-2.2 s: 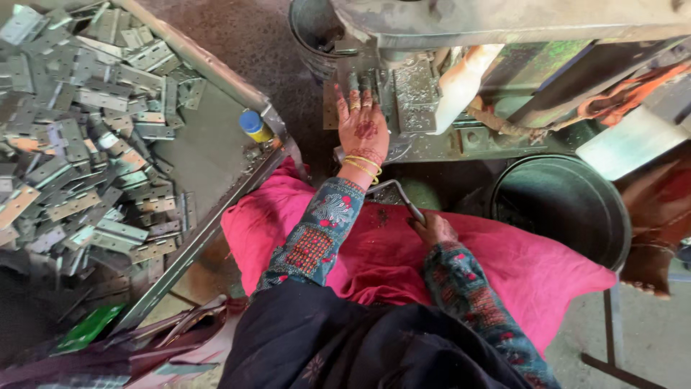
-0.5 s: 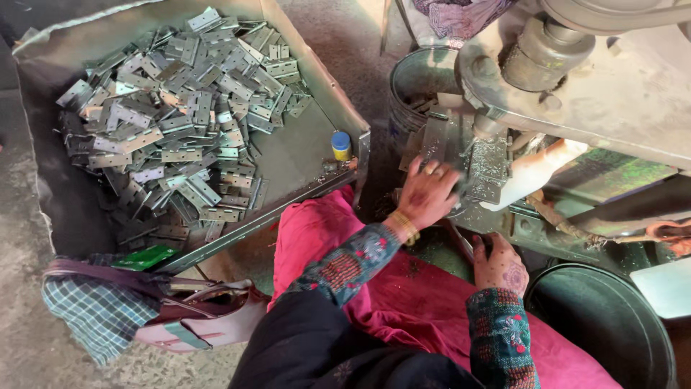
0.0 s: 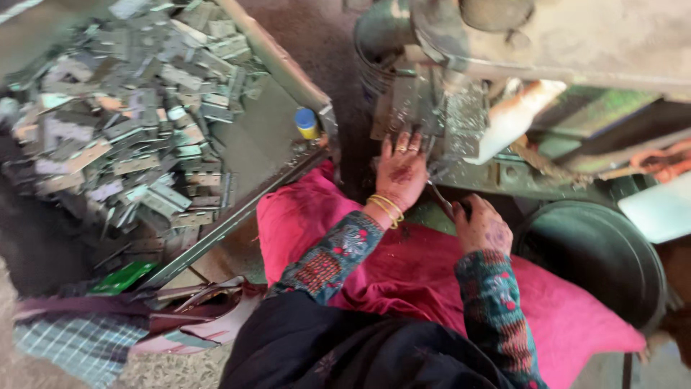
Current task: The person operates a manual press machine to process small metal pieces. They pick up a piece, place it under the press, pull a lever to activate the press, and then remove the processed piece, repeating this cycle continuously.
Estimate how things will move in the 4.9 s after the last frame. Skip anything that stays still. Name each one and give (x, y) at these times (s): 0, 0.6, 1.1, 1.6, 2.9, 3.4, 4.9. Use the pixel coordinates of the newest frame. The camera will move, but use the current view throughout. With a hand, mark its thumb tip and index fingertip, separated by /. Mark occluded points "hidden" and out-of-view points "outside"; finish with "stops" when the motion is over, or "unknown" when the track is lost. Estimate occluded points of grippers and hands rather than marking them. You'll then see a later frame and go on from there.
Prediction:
steel hinge: (408, 132) (414, 111) (413, 105) (414, 105) (410, 95) (408, 85) (410, 72)
left hand: (421, 161)/(423, 142) (428, 131)/(425, 123) (423, 134)/(419, 123) (423, 135)/(417, 124) (420, 127)/(419, 122) (419, 121)/(419, 110) (421, 106)/(419, 96)
right hand: (456, 206)/(464, 206) (441, 235)/(454, 233) (436, 240)/(442, 236) (436, 231)/(448, 233) (435, 233)/(449, 235) (437, 234)/(450, 237) (437, 229)/(449, 232)

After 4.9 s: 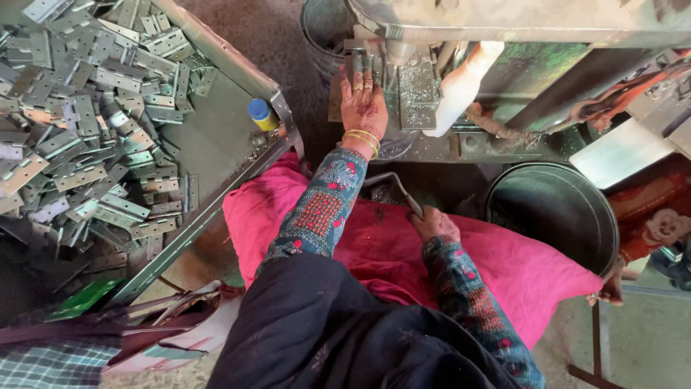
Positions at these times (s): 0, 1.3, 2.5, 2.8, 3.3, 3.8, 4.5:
left hand: (376, 94)/(373, 84) (373, 115)/(371, 94) (184, 182)/(158, 179) (220, 173)/(190, 165) (185, 222)/(151, 220) (177, 210)/(162, 196) (187, 212)/(174, 198)
right hand: (408, 214)/(421, 216) (406, 225)/(418, 225) (423, 228)/(436, 217) (421, 225)/(437, 221) (419, 229)/(434, 222) stops

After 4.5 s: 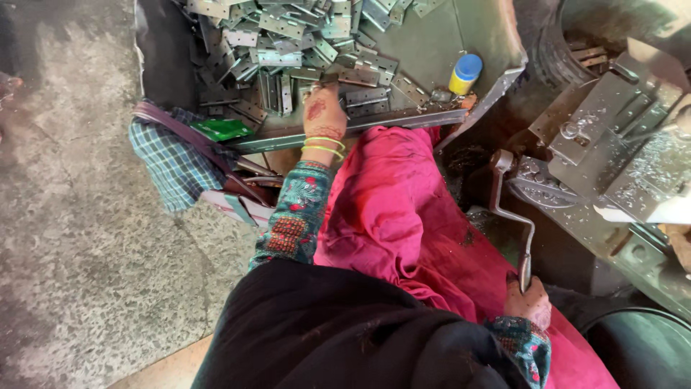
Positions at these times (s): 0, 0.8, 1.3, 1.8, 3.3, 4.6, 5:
bent metal lever handle: (530, 226) (531, 224) (526, 223) (528, 222) (523, 221) (528, 219) (540, 212)
small stack of steel hinges: (333, 86) (401, 95) (367, 105) (371, 103) hidden hidden hidden
steel hinge: hidden hidden hidden hidden (600, 109) (608, 104) (621, 81)
left hand: (335, 103)/(335, 83) (391, 102)/(386, 74) (373, 124)/(366, 98) (362, 107)/(366, 91) (593, 150)/(595, 133) (596, 144)/(597, 131) (602, 128)/(600, 117)
right hand: (509, 272)/(523, 280) (509, 270)/(525, 280) (506, 271)/(519, 280) (507, 269)/(520, 277) (510, 257)/(514, 267) (521, 254)/(524, 266) (530, 256)/(541, 267)

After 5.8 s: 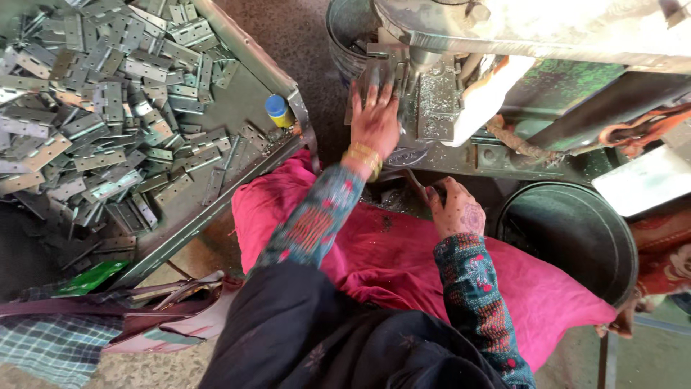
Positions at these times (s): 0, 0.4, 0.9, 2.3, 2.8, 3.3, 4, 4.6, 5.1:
bent metal lever handle: (411, 177) (404, 182) (396, 193) (396, 189) (400, 190) (396, 189) (402, 179) (407, 185) (409, 181)
steel hinge: hidden hidden (394, 103) (383, 121) (387, 115) (386, 111) (382, 95) (384, 81) (389, 67)
left hand: (395, 120)/(393, 98) (396, 152)/(393, 129) (412, 128)/(412, 117) (396, 147)/(395, 134) (401, 147)/(398, 133) (399, 137)/(396, 127) (395, 119)/(394, 109) (397, 108)/(395, 100) (401, 98)/(398, 89)
right hand: (429, 189)/(439, 187) (429, 195)/(437, 194) (426, 200)/(436, 193) (424, 205)/(439, 194) (424, 207)/(439, 196) (422, 207)/(439, 196) (419, 216)/(433, 209) (419, 218)/(432, 220) (420, 216)/(433, 218)

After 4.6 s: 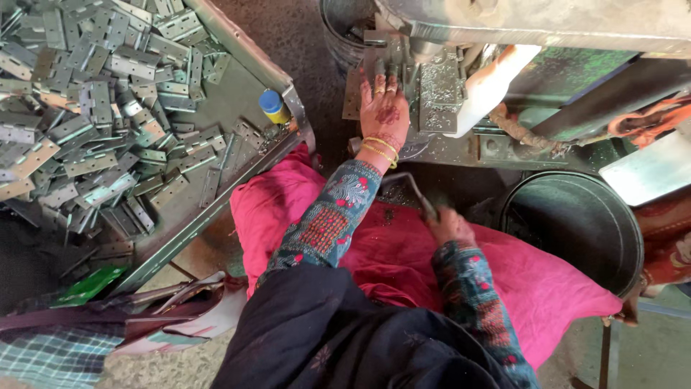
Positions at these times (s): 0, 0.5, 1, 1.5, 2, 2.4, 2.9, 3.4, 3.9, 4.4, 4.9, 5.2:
bent metal lever handle: (411, 180) (413, 176) (405, 182) (405, 183) (408, 185) (404, 186) (403, 182) (397, 196) (397, 196) (409, 188) (421, 180) (425, 177)
small bunch of steel hinges: (250, 135) (250, 135) (250, 135) (251, 131) (243, 120) (253, 124) (232, 120) (399, 180) (423, 195) (434, 200) (446, 197) (439, 193)
steel hinge: (385, 71) (390, 56) hidden hidden hidden hidden hidden hidden hidden hidden hidden hidden
steel hinge: hidden hidden hidden hidden hidden hidden hidden hidden hidden hidden (401, 120) (385, 100)
left hand: (399, 100)/(397, 91) (403, 89)/(400, 80) (347, 142)/(343, 115) (270, 145)/(241, 127) (261, 127)/(239, 109) (254, 126)/(239, 107) (239, 129)/(227, 111) (400, 181)/(401, 171) (423, 205)/(424, 189) (419, 215)/(413, 182) (400, 155)/(412, 129) (400, 130)/(398, 111)
right hand: (423, 213)/(436, 214) (424, 211)/(437, 211) (431, 226)/(445, 212) (436, 227)/(448, 215) (439, 227)/(451, 216) (435, 228)/(446, 215) (441, 208)/(454, 196) (438, 203)/(448, 177) (432, 214)/(438, 181) (452, 207)/(444, 186) (444, 194)/(439, 177) (431, 202)/(440, 181)

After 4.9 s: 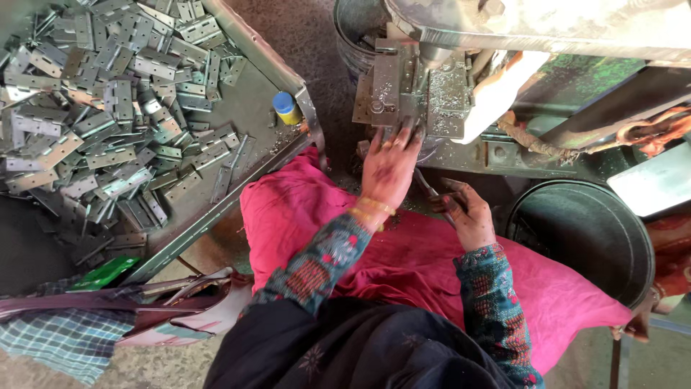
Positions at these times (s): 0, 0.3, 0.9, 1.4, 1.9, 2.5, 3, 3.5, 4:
bent metal lever handle: (421, 179) (425, 177) (411, 190) (407, 192) (410, 177) (415, 184) (415, 185) (425, 176) (427, 172)
steel hinge: (406, 125) (391, 106) (387, 82) (394, 87) (392, 83) (391, 73) (393, 57) hidden hidden
steel hinge: hidden hidden hidden hidden hidden hidden hidden (401, 129) (393, 104)
left hand: (404, 159)/(416, 134) (405, 135)/(403, 117) (407, 114)/(403, 101) (410, 116)/(406, 103) (401, 113)/(400, 99) (403, 104)/(401, 97) (404, 92)/(403, 83) (402, 152)/(409, 139) (406, 134)/(405, 118)
right hand: (446, 198)/(442, 181) (434, 207)/(442, 186) (426, 227)/(439, 230) (427, 226)/(437, 231) (432, 215)/(444, 213) (423, 222)/(435, 222) (421, 225)/(432, 227) (440, 188)/(448, 187) (439, 199)/(450, 188)

